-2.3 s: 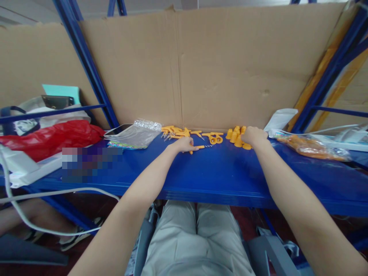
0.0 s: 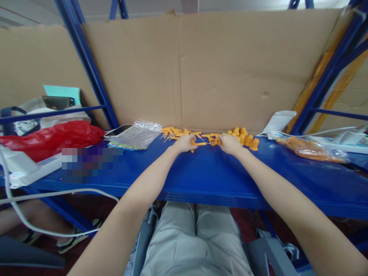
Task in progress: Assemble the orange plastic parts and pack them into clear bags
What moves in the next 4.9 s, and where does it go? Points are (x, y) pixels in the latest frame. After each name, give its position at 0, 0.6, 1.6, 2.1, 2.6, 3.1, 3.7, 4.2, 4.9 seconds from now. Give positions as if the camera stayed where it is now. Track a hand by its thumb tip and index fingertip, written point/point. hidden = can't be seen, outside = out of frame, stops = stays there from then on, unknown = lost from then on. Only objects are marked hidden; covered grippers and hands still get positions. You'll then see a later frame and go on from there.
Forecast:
orange plastic cap: (219, 142) (214, 143) (213, 143) stops
right hand: (221, 143)/(218, 141) (217, 145)/(213, 141) (211, 147)/(207, 139) (210, 145)/(210, 141) (211, 140)/(210, 141) (212, 143)/(213, 145) (210, 144)/(214, 144) (209, 140)/(215, 149) (211, 137)/(213, 147)

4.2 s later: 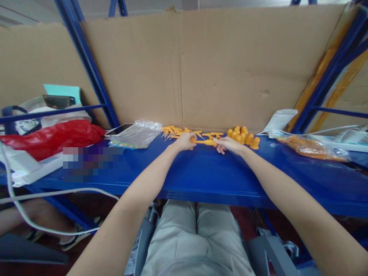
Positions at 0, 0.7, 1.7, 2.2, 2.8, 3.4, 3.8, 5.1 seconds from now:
orange T-handle corkscrew: (198, 142) (198, 141) (199, 141) (198, 141) (199, 138) (217, 129) (218, 133) (216, 132)
orange plastic cap: (210, 143) (211, 141) (211, 141) (211, 142) (211, 139) (223, 133) (221, 138) (219, 140)
left hand: (194, 145)/(196, 141) (197, 146)/(197, 141) (196, 146)/(197, 141) (197, 146)/(197, 141) (197, 143)/(198, 135) (197, 144)/(201, 137) (198, 145)/(200, 141) (198, 136)/(200, 138)
right hand: (210, 139)/(215, 147) (211, 135)/(214, 146) (211, 139)/(213, 144) (212, 134)/(214, 147) (212, 138)/(213, 137) (222, 136)/(220, 129) (222, 139)/(220, 135) (216, 144)/(217, 135)

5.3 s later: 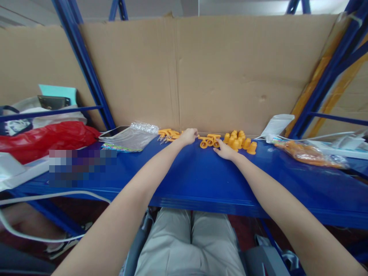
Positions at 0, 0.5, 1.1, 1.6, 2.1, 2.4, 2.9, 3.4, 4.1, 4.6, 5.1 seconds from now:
orange T-handle corkscrew: (196, 136) (197, 152) (194, 151) (194, 151) (195, 150) (195, 150) (194, 146) stops
orange plastic cap: hidden hidden (231, 142) (228, 140) (224, 144) (220, 144) (221, 144) (217, 145) (209, 146) stops
left hand: (195, 136)/(197, 137) (199, 154)/(200, 153) (187, 151)/(194, 150) (188, 151)/(190, 151) (188, 151)/(191, 150) (189, 150)/(192, 150) (189, 148)/(191, 148) stops
right hand: (213, 148)/(214, 139) (215, 147)/(214, 138) (231, 140)/(234, 138) (227, 137)/(224, 140) (219, 145)/(221, 144) (217, 149)/(219, 149) (221, 147)/(218, 143) (219, 147)/(214, 142) (209, 149)/(203, 144) (208, 150)/(208, 143) (207, 147)/(210, 147)

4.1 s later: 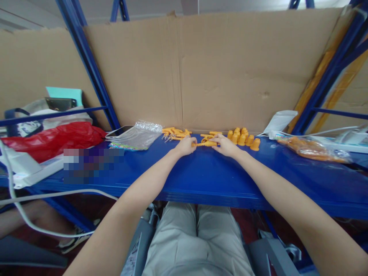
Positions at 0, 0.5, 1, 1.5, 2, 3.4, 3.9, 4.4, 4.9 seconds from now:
right hand: (212, 146)/(206, 141) (212, 147)/(211, 140) (211, 144)/(213, 145) (212, 142)/(212, 141) (212, 137)/(215, 145) (210, 141)/(210, 144) (210, 138)/(214, 148) (212, 137)/(215, 148) (213, 134)/(213, 148)

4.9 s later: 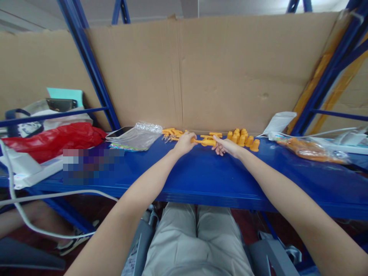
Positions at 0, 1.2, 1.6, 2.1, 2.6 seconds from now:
orange T-handle corkscrew: (197, 141) (196, 134) (198, 137) (201, 136) (201, 137)
orange plastic cap: (209, 143) (199, 143) stops
left hand: (194, 143)/(196, 140) (194, 133)/(195, 136) (199, 137)/(201, 138) (203, 137)/(201, 141) (192, 134)/(194, 135)
right hand: (213, 134)/(213, 149) (219, 148)/(217, 149) (219, 148)/(216, 149) (234, 136)/(230, 135) (228, 144)/(226, 138)

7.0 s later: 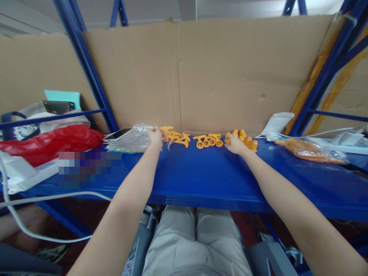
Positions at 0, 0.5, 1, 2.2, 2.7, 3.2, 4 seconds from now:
orange T-handle corkscrew: (164, 130) (169, 139) (172, 143) (168, 129) (164, 127) (170, 129) (171, 131)
orange plastic cap: (228, 141) (227, 142) (227, 142) (226, 138) (225, 134) (214, 138) (179, 147)
left hand: (156, 123)/(158, 127) (165, 135)/(168, 133) (180, 143)/(177, 138) (167, 131)/(167, 126) (166, 128)/(162, 128) (169, 130)/(170, 128) (172, 130)/(171, 129)
right hand: (225, 144)/(223, 139) (223, 146)/(223, 139) (223, 146)/(223, 140) (222, 139)/(224, 135) (221, 136)/(222, 129) (212, 140)/(211, 132) (178, 152)/(171, 150)

